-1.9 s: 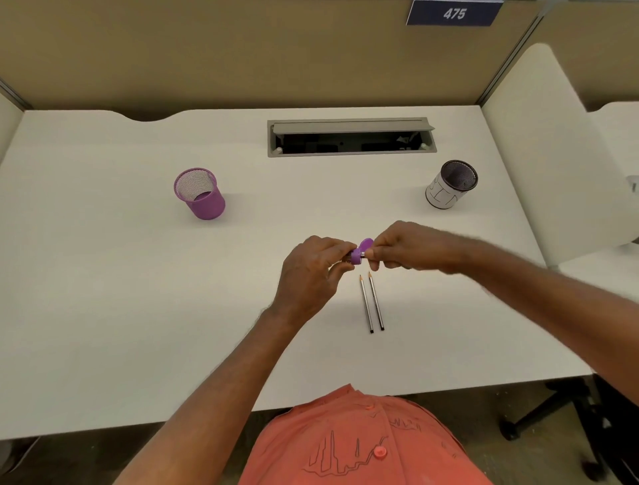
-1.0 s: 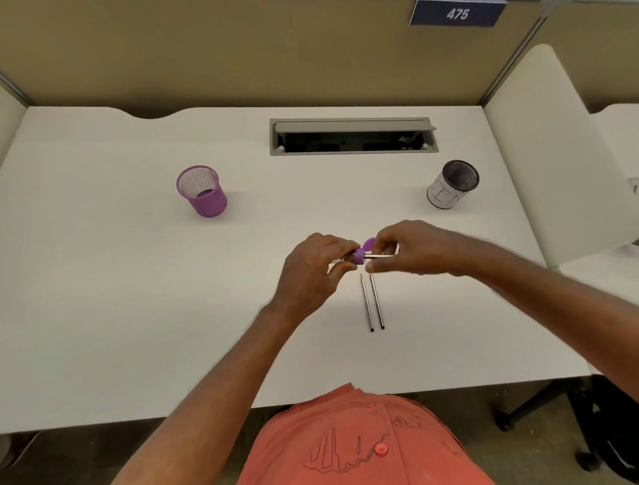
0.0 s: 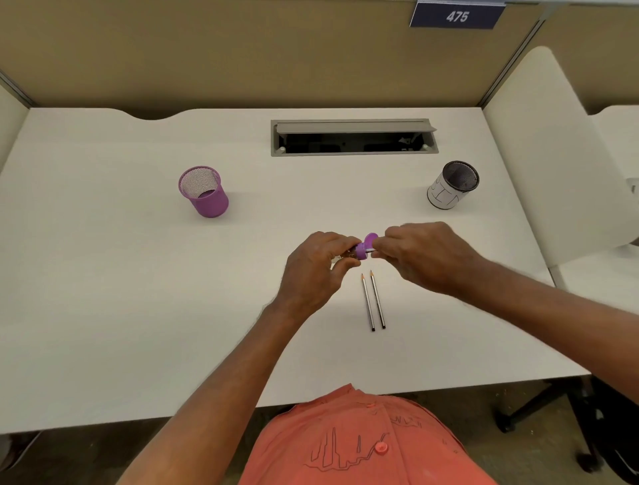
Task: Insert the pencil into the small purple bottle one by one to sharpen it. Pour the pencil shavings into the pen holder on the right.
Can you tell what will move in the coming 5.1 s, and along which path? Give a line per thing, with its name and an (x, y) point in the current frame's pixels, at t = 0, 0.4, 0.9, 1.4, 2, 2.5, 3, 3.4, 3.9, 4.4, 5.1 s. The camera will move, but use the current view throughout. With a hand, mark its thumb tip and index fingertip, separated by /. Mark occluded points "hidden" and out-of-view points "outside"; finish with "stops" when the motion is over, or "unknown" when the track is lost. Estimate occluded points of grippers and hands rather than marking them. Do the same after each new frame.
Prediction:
small clear sharpener bottle: (349, 253) (352, 254) (354, 252) (345, 249) (322, 249) (316, 257) (319, 258) (321, 255) (348, 236) (392, 218) (416, 182)
purple flip-top cap: (361, 251) (364, 252) (366, 251) (359, 246) (338, 242) (331, 250) (335, 252) (337, 249) (365, 228) (409, 211) (431, 177)
black pencil: (372, 250) (389, 252) (395, 249) (402, 246) (369, 283) (354, 302) stops
left hand: (355, 260)/(359, 246) (356, 261)/(359, 246) (357, 257)/(359, 242) (351, 255)/(353, 236) (335, 253)/(338, 235) (329, 261)/(330, 244) (333, 263)/(333, 244) (335, 260)/(336, 242) (365, 238)/(365, 219) (408, 220)/(406, 203) (430, 185)/(431, 171)
right hand: (379, 252)/(391, 252) (375, 256)/(380, 254) (371, 246)/(382, 262) (382, 237)/(392, 263) (366, 272)/(358, 271) (353, 293)/(357, 289) (356, 298)/(360, 294) (353, 276)/(360, 277) (383, 220)/(370, 205) (407, 217)/(407, 201) (432, 181)/(430, 168)

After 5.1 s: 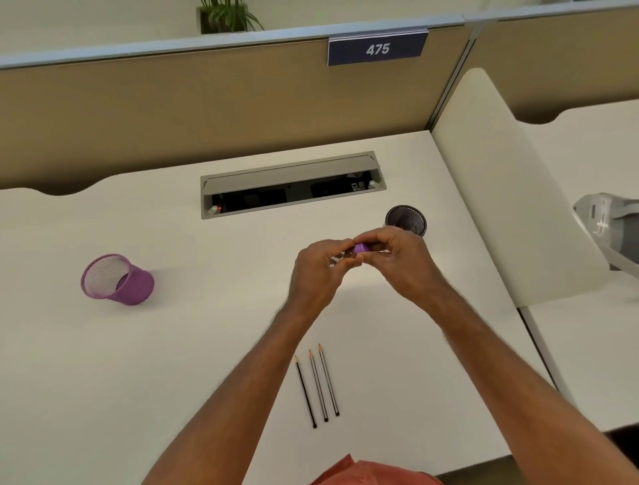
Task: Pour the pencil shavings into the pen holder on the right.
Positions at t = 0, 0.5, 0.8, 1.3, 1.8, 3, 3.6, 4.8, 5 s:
small clear sharpener bottle: (343, 255) (360, 235) (373, 224) (392, 208) (393, 209) (386, 211) (380, 213) (407, 217) (411, 218)
purple flip-top cap: (359, 248) (376, 229) (389, 219) (408, 205) (415, 207) (417, 212) (405, 231) (364, 281) (364, 281)
left hand: (360, 256)/(359, 239) (372, 240)/(374, 224) (389, 228)/(386, 214) (400, 215)/(401, 205) (397, 216)/(397, 205) (393, 218)/(392, 206) (388, 218)/(386, 206) (402, 217)/(401, 207) (401, 217)/(396, 204)
right hand: (360, 253)/(356, 238) (374, 234)/(371, 221) (388, 226)/(386, 211) (409, 211)/(406, 198) (415, 211)/(414, 199) (418, 219)/(414, 205) (397, 242)/(407, 228) (403, 224)/(413, 215) (410, 224)/(419, 214)

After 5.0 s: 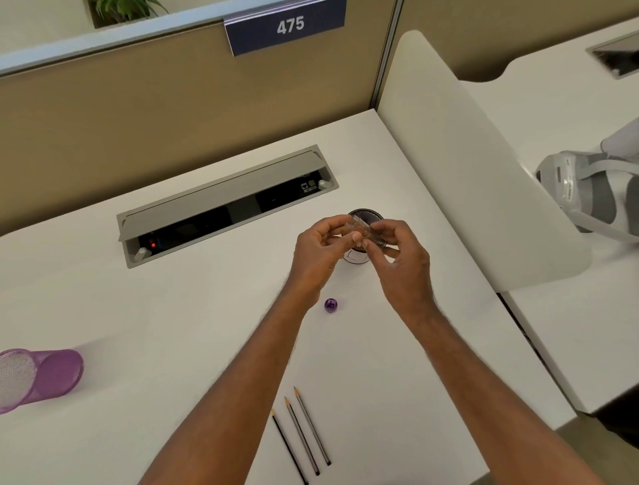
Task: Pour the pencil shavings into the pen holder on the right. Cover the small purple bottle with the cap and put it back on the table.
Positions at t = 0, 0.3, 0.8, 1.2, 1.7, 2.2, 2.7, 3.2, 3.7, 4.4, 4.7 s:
small clear sharpener bottle: (366, 232) (377, 230) (377, 234) (380, 231) (384, 229) (372, 236) (333, 263) (288, 302) (282, 315) (275, 314) (274, 313)
purple flip-top cap: (330, 305) (330, 305) (330, 305) (330, 305) (330, 305) (330, 305) (330, 305) (329, 306) (308, 284) (291, 301) (290, 303)
left hand: (356, 234)/(347, 217) (370, 253)/(339, 209) (374, 253)/(351, 216) (373, 253)/(351, 216) (372, 252)/(348, 215) (358, 245)/(344, 223) (332, 267)/(331, 258) (297, 310)/(293, 300) (289, 320)/(287, 310) (282, 318)/(278, 304) (283, 318)/(279, 301)
right hand: (367, 241)/(375, 227) (379, 239)/(379, 225) (379, 240)/(374, 225) (379, 237)/(379, 223) (383, 234)/(383, 222) (374, 250)/(377, 238) (336, 279)/(338, 267) (325, 317)/(324, 300) (304, 287)/(306, 273) (292, 305)/(289, 288) (295, 310)/(292, 293)

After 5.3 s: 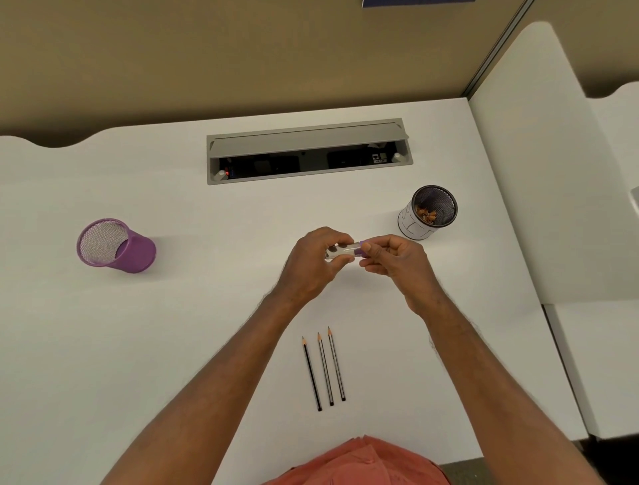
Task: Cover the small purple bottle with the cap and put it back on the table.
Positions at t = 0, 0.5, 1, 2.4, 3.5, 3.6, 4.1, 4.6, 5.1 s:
small clear sharpener bottle: (342, 251) (344, 249) (346, 247) (352, 245) (345, 245) (340, 243) (308, 234) (301, 233) (302, 233)
purple flip-top cap: (361, 250) (362, 248) (365, 246) (372, 244) (364, 240) (356, 237) (319, 228) (312, 226) (312, 226)
left hand: (350, 257)/(351, 244) (352, 254)/(353, 240) (355, 254)/(355, 239) (357, 252)/(358, 235) (353, 251)/(351, 235) (348, 249)/(344, 235) (312, 236)/(307, 231) (306, 236)/(301, 229) (308, 239)/(299, 228)
right hand: (365, 244)/(363, 245) (369, 241)/(365, 246) (370, 236)/(368, 236) (374, 233)/(370, 244) (361, 250)/(358, 231) (356, 247)/(353, 227) (331, 235)/(322, 223) (328, 245)/(334, 224) (327, 250)/(334, 226)

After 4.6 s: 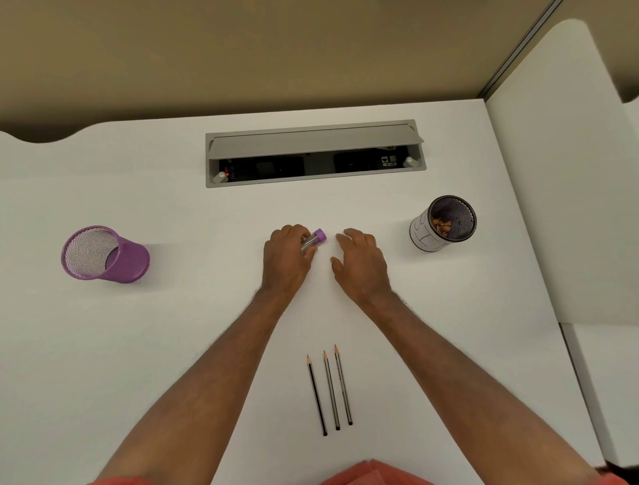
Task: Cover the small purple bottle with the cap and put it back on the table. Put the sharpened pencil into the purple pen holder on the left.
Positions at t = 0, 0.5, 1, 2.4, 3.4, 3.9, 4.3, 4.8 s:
black pencil: (316, 395) (316, 395) (316, 395) (310, 380) (212, 352) (60, 251) (66, 235) (87, 248)
gray striped pencil: (332, 390) (332, 390) (332, 390) (332, 390) (264, 332) (81, 233) (71, 231) (95, 249)
gray striped pencil: (343, 385) (343, 385) (343, 385) (346, 382) (272, 326) (93, 224) (81, 222) (101, 237)
left hand: (312, 246)/(307, 239) (315, 249)/(306, 237) (303, 277)/(286, 253) (306, 393)/(298, 405) (205, 357)/(206, 348) (41, 248)/(39, 243) (52, 234)/(51, 229) (71, 242)/(74, 243)
right hand: (336, 257)/(342, 234) (335, 262)/(343, 235) (346, 284)/(353, 250) (346, 391)/(354, 397) (265, 345)/(258, 341) (71, 225)/(54, 222) (55, 227)/(57, 221) (77, 241)/(93, 241)

